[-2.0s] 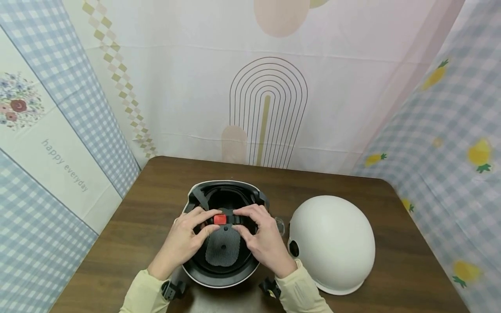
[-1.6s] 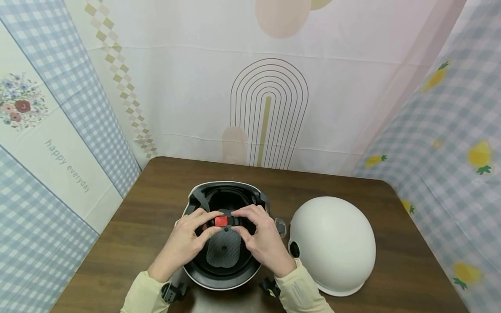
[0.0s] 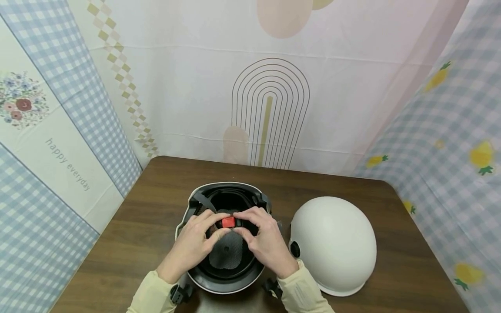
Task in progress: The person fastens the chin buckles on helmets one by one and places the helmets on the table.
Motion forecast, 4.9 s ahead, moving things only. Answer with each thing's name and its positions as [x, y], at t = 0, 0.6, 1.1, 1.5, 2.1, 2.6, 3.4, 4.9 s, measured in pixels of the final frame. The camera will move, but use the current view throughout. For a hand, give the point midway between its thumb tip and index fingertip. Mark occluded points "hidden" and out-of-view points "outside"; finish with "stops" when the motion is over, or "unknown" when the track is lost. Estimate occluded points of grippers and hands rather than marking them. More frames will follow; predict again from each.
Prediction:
white helmet with chin strap: [225, 237] [225, 236] [224, 234] [226, 232] [228, 230] [228, 230] [230, 230] [235, 230]
left hand: [232, 224] [227, 219] [223, 217] [219, 216] [207, 209] [207, 210] [207, 209] [216, 220]
right hand: [236, 223] [240, 222] [242, 221] [255, 211] [273, 207] [267, 203] [279, 203] [277, 207]

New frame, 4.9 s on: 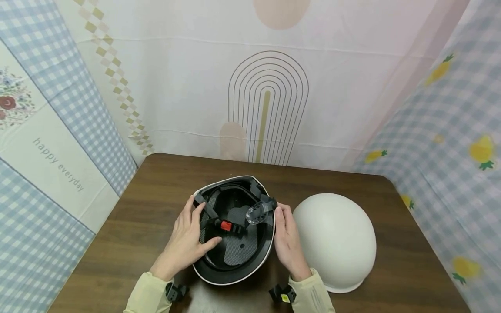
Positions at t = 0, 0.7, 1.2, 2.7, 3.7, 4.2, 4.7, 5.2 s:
left hand: [214, 220] [215, 220] [214, 222] [220, 227] [224, 229] [216, 230] [217, 235] [224, 232]
right hand: [276, 206] [273, 205] [269, 206] [258, 210] [248, 213] [253, 212] [255, 209] [267, 205]

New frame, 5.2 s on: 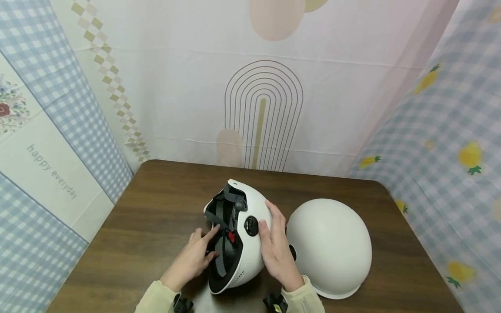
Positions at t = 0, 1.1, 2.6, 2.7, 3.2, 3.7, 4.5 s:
left hand: [221, 238] [229, 242] [231, 246] [231, 247] [230, 248] [230, 249] [229, 240]

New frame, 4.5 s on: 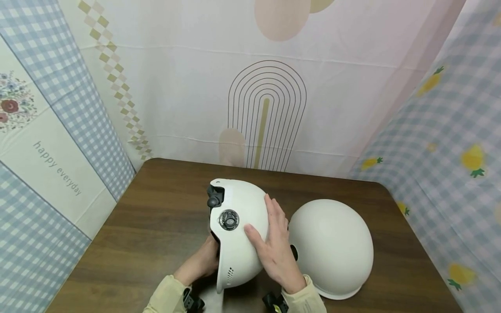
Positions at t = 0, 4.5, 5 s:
white helmet with chin strap: [243, 234] [224, 236] [224, 236]
right hand: [258, 209] [228, 210] [228, 210]

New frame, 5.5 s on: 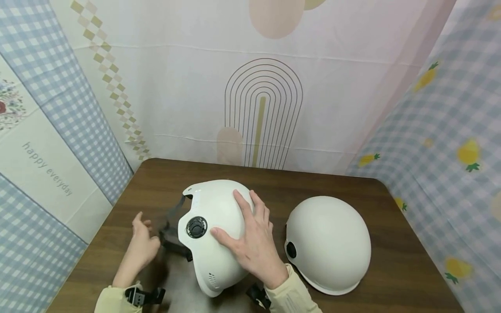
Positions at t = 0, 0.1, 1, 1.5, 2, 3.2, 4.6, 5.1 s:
white helmet with chin strap: [222, 236] [221, 235] [219, 236] [218, 237] [219, 236] [220, 236] [214, 236] [210, 238]
right hand: [226, 209] [226, 209] [223, 210] [221, 212] [235, 209] [252, 210] [248, 213] [244, 215]

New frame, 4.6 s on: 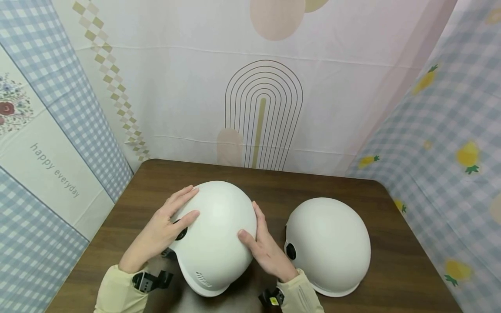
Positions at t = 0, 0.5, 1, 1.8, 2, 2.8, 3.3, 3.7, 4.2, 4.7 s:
left hand: [200, 200] [195, 202] [192, 204] [189, 205] [189, 205] [189, 207] [191, 209] stops
right hand: [249, 215] [245, 217] [244, 217] [243, 218] [243, 219] [242, 220] stops

